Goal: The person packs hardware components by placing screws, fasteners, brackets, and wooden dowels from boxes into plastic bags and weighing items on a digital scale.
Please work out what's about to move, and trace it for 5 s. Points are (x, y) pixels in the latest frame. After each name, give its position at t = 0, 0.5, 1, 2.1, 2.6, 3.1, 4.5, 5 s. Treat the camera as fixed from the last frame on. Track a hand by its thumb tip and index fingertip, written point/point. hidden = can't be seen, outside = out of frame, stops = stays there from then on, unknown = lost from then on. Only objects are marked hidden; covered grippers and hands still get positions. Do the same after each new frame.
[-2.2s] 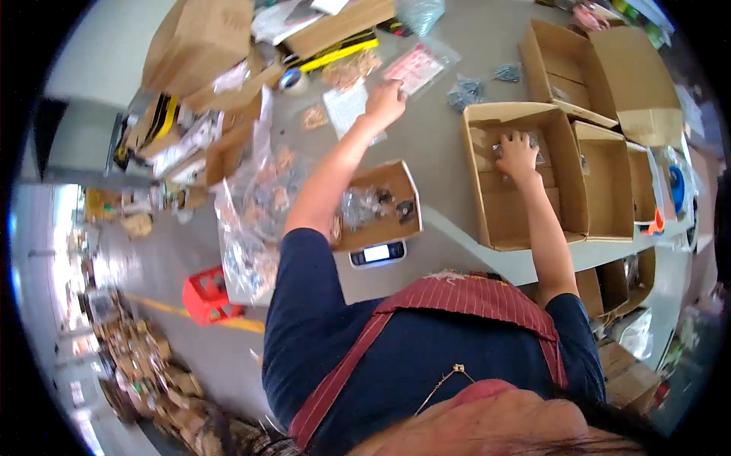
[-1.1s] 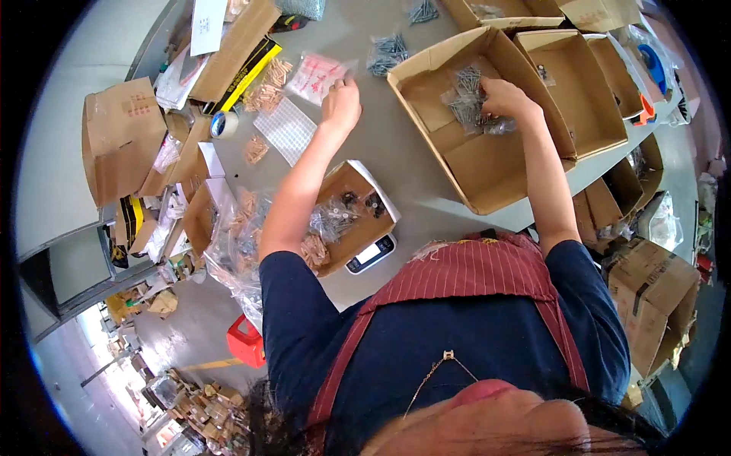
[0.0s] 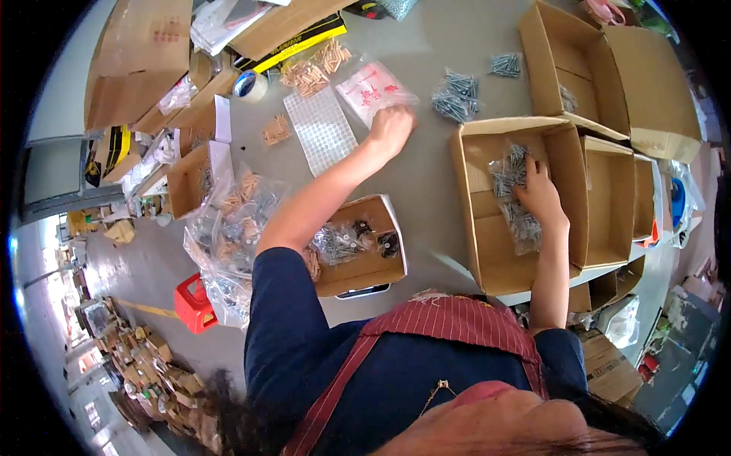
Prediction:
clear zip bag: hidden (395, 101) (364, 140) (461, 333) (472, 353) (502, 345) (448, 341) (388, 348)
left hand: (399, 122)/(399, 117) (382, 110)/(385, 102) (307, 120)/(315, 117) (424, 293)/(417, 285) (472, 343)/(469, 343) (505, 342)/(505, 340) (434, 356)/(431, 347) (394, 364)/(383, 356)
right hand: (518, 189)/(530, 156) (509, 127)/(511, 105) (461, 86)/(471, 76) (484, 326)/(484, 322) (481, 360)/(483, 353) (516, 348)/(521, 339) (456, 332)/(451, 324) (412, 341)/(396, 344)

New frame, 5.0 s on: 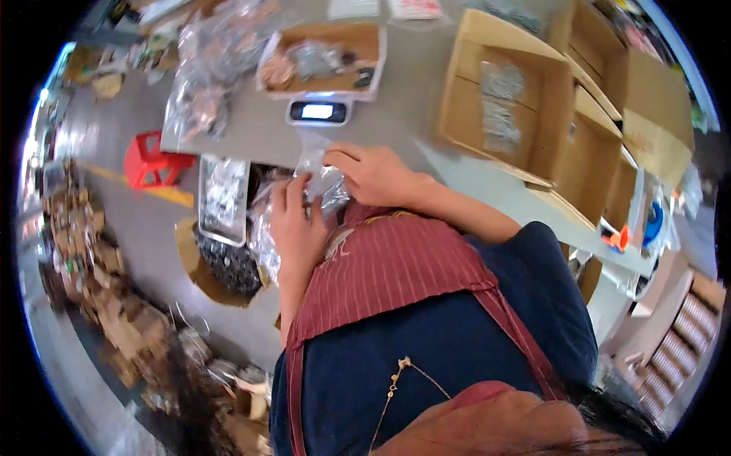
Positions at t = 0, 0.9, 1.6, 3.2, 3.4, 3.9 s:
clear zip bag: (318, 171) (243, 155) (310, 148) (319, 131) stops
packet of black brackets: (363, 78) (378, 75) (297, 116) hidden hidden hidden
packet of small metal fittings: hidden hidden hidden hidden (356, 54) (311, 86)
left hand: (315, 201)/(308, 179) (230, 158)/(229, 154) (301, 123)/(302, 117) (299, 122)/(303, 119) (293, 124)/(298, 119) (297, 119)/(304, 119)
right hand: (347, 176)/(329, 166) (383, 75)/(390, 55) (308, 120)/(290, 106) (317, 92)/(307, 82) (356, 52)/(355, 44) (314, 79)/(308, 76)

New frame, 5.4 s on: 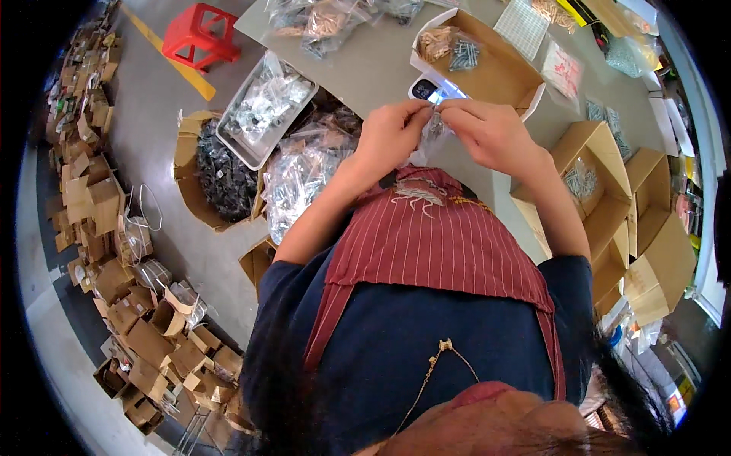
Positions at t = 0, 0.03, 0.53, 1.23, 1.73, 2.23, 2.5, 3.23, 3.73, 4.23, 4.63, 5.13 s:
clear zip bag: (432, 135) (432, 135) (444, 134) (431, 127) (434, 126) (421, 119) (433, 126) (422, 132) (432, 114) (441, 126) (443, 129) (436, 151)
packet of wooden dowels: (435, 43) (435, 43) (435, 43) (435, 43) (435, 43) (468, 74) (445, 114) hidden hidden hidden hidden hidden
packet of long bluish screws: (464, 55) (464, 55) (465, 52) (458, 110) hidden hidden hidden hidden hidden hidden hidden hidden
left hand: (428, 111)/(430, 105) (427, 111)/(429, 106) (430, 115)/(436, 112) (428, 105)/(435, 105) (416, 105)/(428, 108) (405, 97)/(418, 97) (417, 102)/(427, 99) (418, 114)/(425, 89) (429, 119)/(427, 83) (429, 117)/(439, 86) (440, 155)/(438, 104) (425, 134)/(434, 128)
right hand: (455, 128)/(443, 119) (455, 129)/(441, 120) (470, 58)/(469, 29) (488, 113)/(481, 90) (458, 59)/(441, 39) (487, 71)/(475, 56) (471, 107)/(455, 96) (441, 132)/(436, 131) (443, 117)/(431, 108) (442, 144)/(436, 132) (460, 144)/(457, 127) (474, 159)/(471, 151)

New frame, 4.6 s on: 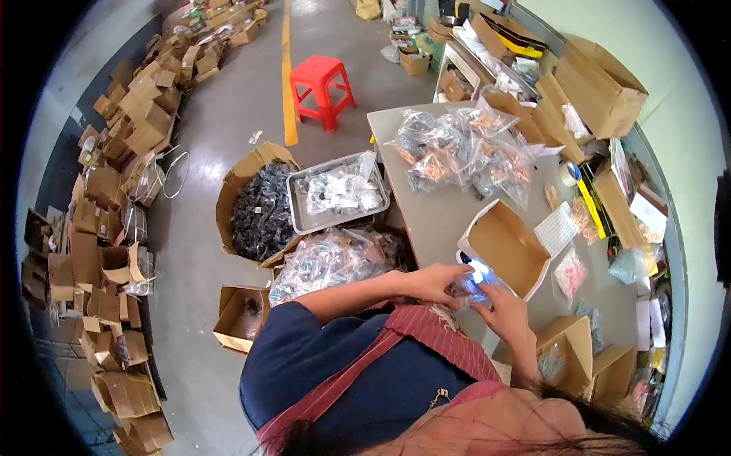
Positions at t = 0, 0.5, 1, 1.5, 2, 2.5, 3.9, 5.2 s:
clear zip bag: (471, 288) (460, 301) (456, 294) (453, 297) (455, 293) (452, 294) (431, 145) (420, 133)
left hand: (460, 305)/(476, 269) (459, 286)/(466, 284) (447, 276)/(450, 273) (453, 283)/(455, 277) (451, 271)/(451, 264) (446, 264)/(443, 257) (447, 131)/(433, 121) (437, 93)/(423, 82)
right hand: (477, 304)/(480, 291) (485, 316)/(484, 310) (473, 302)/(478, 297) (462, 292)/(469, 285) (474, 299)/(478, 294) (478, 312)/(482, 310) (530, 332)/(541, 322) (551, 314)/(556, 302)

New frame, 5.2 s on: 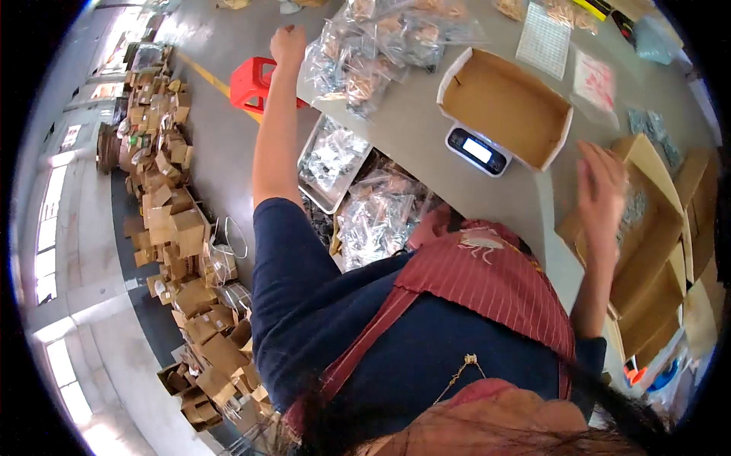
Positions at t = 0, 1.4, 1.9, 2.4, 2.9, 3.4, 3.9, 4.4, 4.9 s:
packet of wooden dowels: (509, 8) (610, 92) (635, 180) (624, 243) (601, 250) (607, 245) (596, 207) (594, 212) (587, 241)
packet of long bluish screws: hidden (569, 77) (601, 144) (598, 210) (573, 222) (575, 220) (557, 190) (563, 189) (556, 210)
clear packets of small metal fittings: hidden (689, 211) (689, 211) (689, 216) (689, 225) hidden (667, 68) (667, 182) hidden
left hand: (308, 27)/(292, 30) (608, 67)/(612, 77) (644, 170)/(645, 149) (632, 236)/(635, 210) (608, 241)/(608, 218) (614, 235)/(617, 210) (598, 197)/(596, 171) (600, 184)/(599, 168) (596, 217)/(600, 207)
right hand: (587, 163)/(584, 144) (660, 111)/(654, 107) (663, 202)/(673, 180) (666, 197)/(669, 166) (666, 202)/(661, 181) unknown

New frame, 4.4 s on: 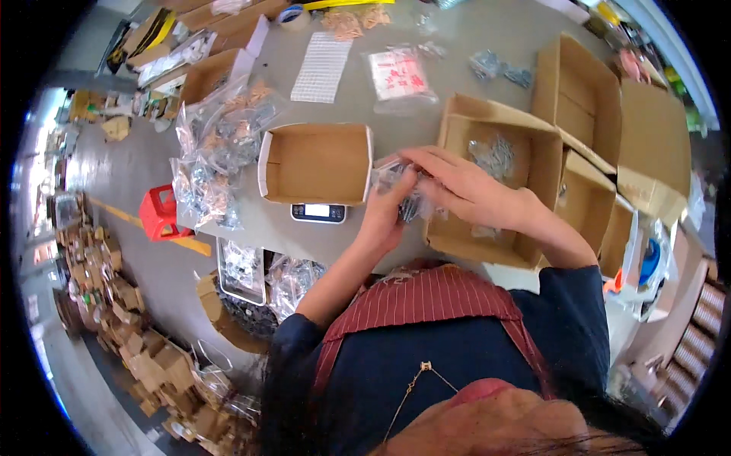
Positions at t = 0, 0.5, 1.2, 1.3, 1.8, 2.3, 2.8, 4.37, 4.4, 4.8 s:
packet of wooden dowels: (427, 203) (442, 226) (467, 245) (474, 246) (495, 251) (462, 257) (364, 292) (304, 185) stops
packet of long bluish screws: (402, 194) (415, 223) (447, 243) (455, 244) (476, 252) (438, 263) (345, 301) (281, 180) stops
packet of black brackets: hidden (602, 256) (608, 233) (625, 228) (611, 217) (588, 200) hidden (337, 185) stops
packet of dark round fasteners: (561, 187) (561, 187) (561, 187) (561, 187) (540, 181) hidden hidden (340, 157) stops
left hand: (413, 178)/(412, 160) (426, 209)/(431, 194) (463, 231)/(462, 214) (471, 234)/(471, 216) (497, 242)/(494, 224) (449, 257)/(452, 234) (354, 311)/(339, 281) (347, 241)/(353, 230) (344, 240)/(348, 226) (297, 253)/(292, 239)
right hand: (423, 186)/(414, 151) (578, 191)/(583, 179) (606, 220)/(608, 215) (622, 215)/(620, 209) (545, 185)/(543, 172) (570, 158)/(558, 150) (500, 128)/(508, 128) (414, 115)/(414, 113) (414, 110)/(416, 107) (411, 85)/(414, 84)

